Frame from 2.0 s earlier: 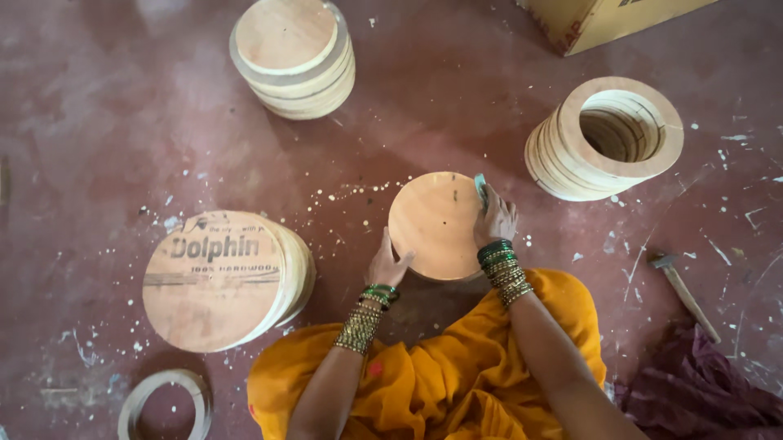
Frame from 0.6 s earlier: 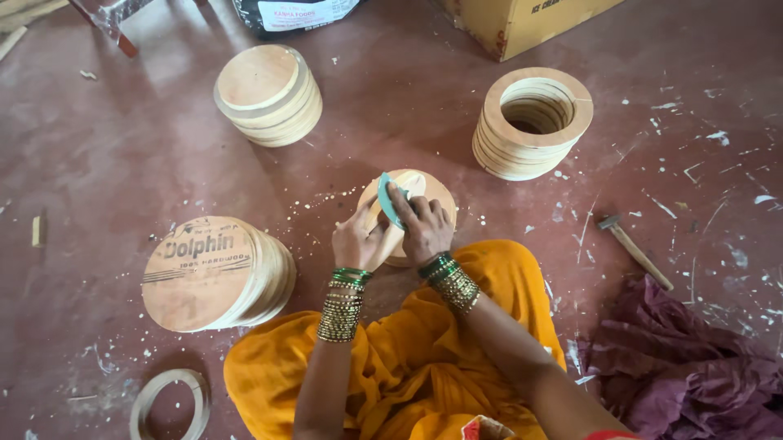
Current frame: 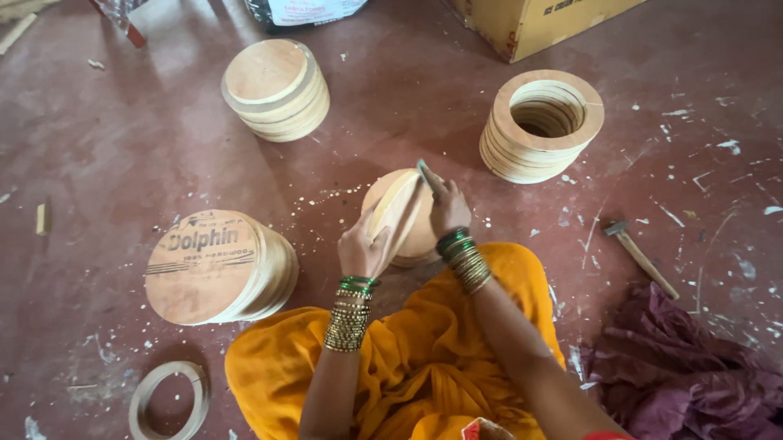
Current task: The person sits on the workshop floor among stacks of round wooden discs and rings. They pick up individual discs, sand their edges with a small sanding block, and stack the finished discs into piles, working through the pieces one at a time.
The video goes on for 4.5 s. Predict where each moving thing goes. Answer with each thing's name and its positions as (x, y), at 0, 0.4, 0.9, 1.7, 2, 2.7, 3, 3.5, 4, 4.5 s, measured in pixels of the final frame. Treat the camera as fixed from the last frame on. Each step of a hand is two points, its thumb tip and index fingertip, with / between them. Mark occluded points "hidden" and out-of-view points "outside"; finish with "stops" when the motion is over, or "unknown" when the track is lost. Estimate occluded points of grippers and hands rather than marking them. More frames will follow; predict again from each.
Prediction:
round wooden disc: (395, 220) (394, 222) (402, 219) (426, 206) (426, 214) (404, 213) (421, 207) (417, 215) (397, 217) (419, 204)
teal sanding pad: (427, 176) (411, 184) (443, 192) (452, 171) (452, 199) (406, 187) (435, 177) (449, 203) (407, 189) (452, 171)
left hand: (390, 228)/(377, 201) (394, 226)/(382, 197) (391, 246)/(381, 222) (424, 226)/(418, 194) (417, 239)/(412, 212) (396, 217)/(385, 192) (421, 207)/(415, 183) (406, 226)/(395, 209) (383, 226)/(367, 213) (410, 219)/(394, 208)
right hand: (440, 196)/(425, 168) (428, 203)/(413, 177) (433, 201)/(428, 179) (461, 194)/(453, 156) (449, 194)/(440, 186) (427, 206)/(409, 177) (447, 196)/(438, 162) (443, 205)/(430, 189) (429, 205)/(412, 177) (458, 194)/(453, 161)

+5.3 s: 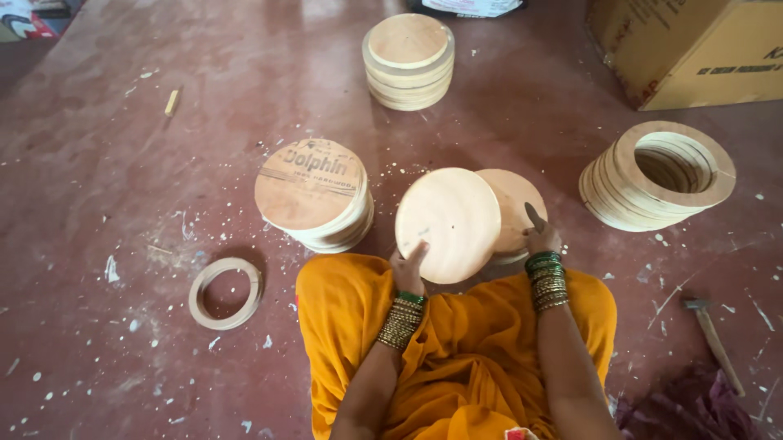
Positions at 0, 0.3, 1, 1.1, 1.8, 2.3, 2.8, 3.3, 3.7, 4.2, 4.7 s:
round wooden disc: (448, 225) (391, 197) (299, 184) (305, 186) stops
round wooden disc: (504, 210) (504, 210) (504, 210) (504, 210) (504, 210) (504, 210) (497, 218) (482, 227) (468, 230) (473, 217) (478, 213)
teal sanding pad: (533, 216) (533, 215) (528, 214) (528, 215) (542, 216) (568, 203) (547, 205) (531, 213) (520, 228) (519, 226) (527, 213)
left hand: (428, 237)/(422, 230) (362, 223)/(352, 215) (287, 203)/(241, 220) (290, 204)/(241, 222) (360, 211)/(315, 206) (455, 236)/(445, 212) (468, 234)/(457, 223) (453, 224)/(449, 226) (440, 224)/(433, 213) (446, 218)/(433, 200) (458, 228)/(451, 212)
right hand: (527, 225)/(527, 216) (528, 224)/(526, 222) (528, 224)/(526, 209) (527, 224)/(527, 208) (529, 217)/(544, 202) (559, 200)/(556, 206) (540, 191)/(545, 188) (523, 202)/(523, 203) (513, 213)/(519, 211) (517, 214)/(528, 208) (525, 207)/(531, 197)

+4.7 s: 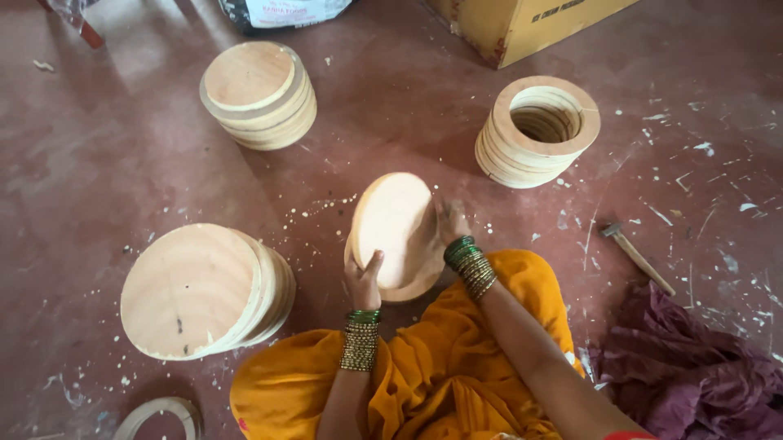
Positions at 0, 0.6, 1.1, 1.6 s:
teal sanding pad: (438, 205) (406, 224) (423, 213) (420, 204)
right hand: (434, 201)/(436, 188) (431, 230)/(409, 204) (422, 215)/(414, 210) (435, 212)/(422, 190)

